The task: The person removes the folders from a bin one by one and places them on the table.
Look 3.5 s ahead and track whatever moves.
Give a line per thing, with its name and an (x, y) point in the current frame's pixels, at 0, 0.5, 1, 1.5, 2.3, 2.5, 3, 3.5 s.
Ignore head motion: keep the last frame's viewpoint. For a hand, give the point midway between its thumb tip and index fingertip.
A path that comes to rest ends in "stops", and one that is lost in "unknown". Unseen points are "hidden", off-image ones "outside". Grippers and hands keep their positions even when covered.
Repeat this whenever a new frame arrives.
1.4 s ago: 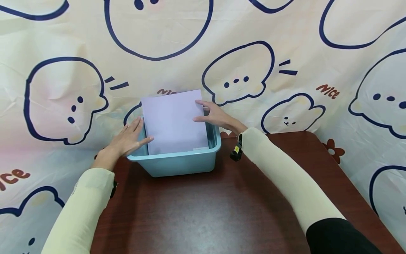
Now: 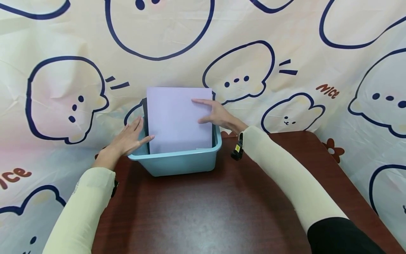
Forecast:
lavender folder: (180, 125) (183, 121) (185, 117) (188, 109) (195, 99) (198, 97) (206, 89) (217, 82)
right hand: (191, 111) (198, 108) (201, 104) (207, 98) (219, 90) (222, 88) (232, 83) (245, 78)

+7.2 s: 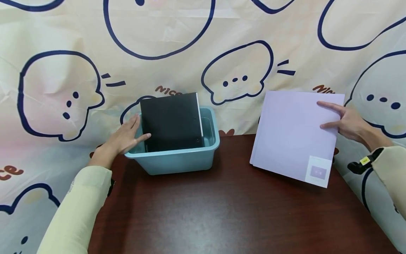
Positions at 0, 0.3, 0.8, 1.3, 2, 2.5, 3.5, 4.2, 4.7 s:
lavender folder: (297, 137) (301, 142) (306, 147) (309, 149) (310, 151) (310, 154) (307, 158) stops
right hand: (314, 113) (316, 119) (318, 125) (318, 129) (312, 133) (312, 137) (310, 142) (313, 140) (314, 133)

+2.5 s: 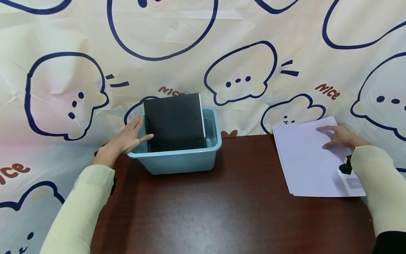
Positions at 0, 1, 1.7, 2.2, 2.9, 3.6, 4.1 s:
right hand: (316, 139) (315, 143) (318, 141) (318, 134) (309, 128) (297, 123) (285, 121)

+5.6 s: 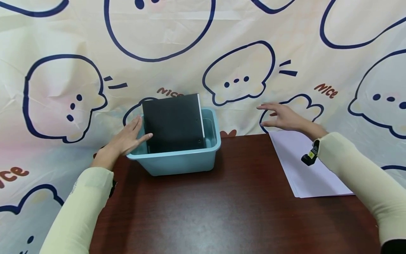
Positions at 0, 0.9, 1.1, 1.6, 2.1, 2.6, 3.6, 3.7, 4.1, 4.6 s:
right hand: (256, 116) (238, 114) (235, 113) (226, 111) (220, 108) (214, 105) (198, 104) (197, 104) (193, 103) (189, 103)

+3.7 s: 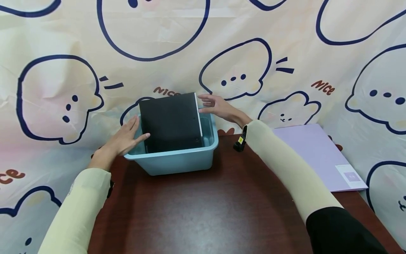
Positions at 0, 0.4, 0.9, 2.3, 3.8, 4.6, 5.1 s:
black folder: (172, 126) (172, 126) (172, 126) (171, 123) (182, 113) (190, 100) (201, 88)
right hand: (194, 103) (190, 102) (186, 102) (181, 113) (194, 97) (207, 87) (221, 76)

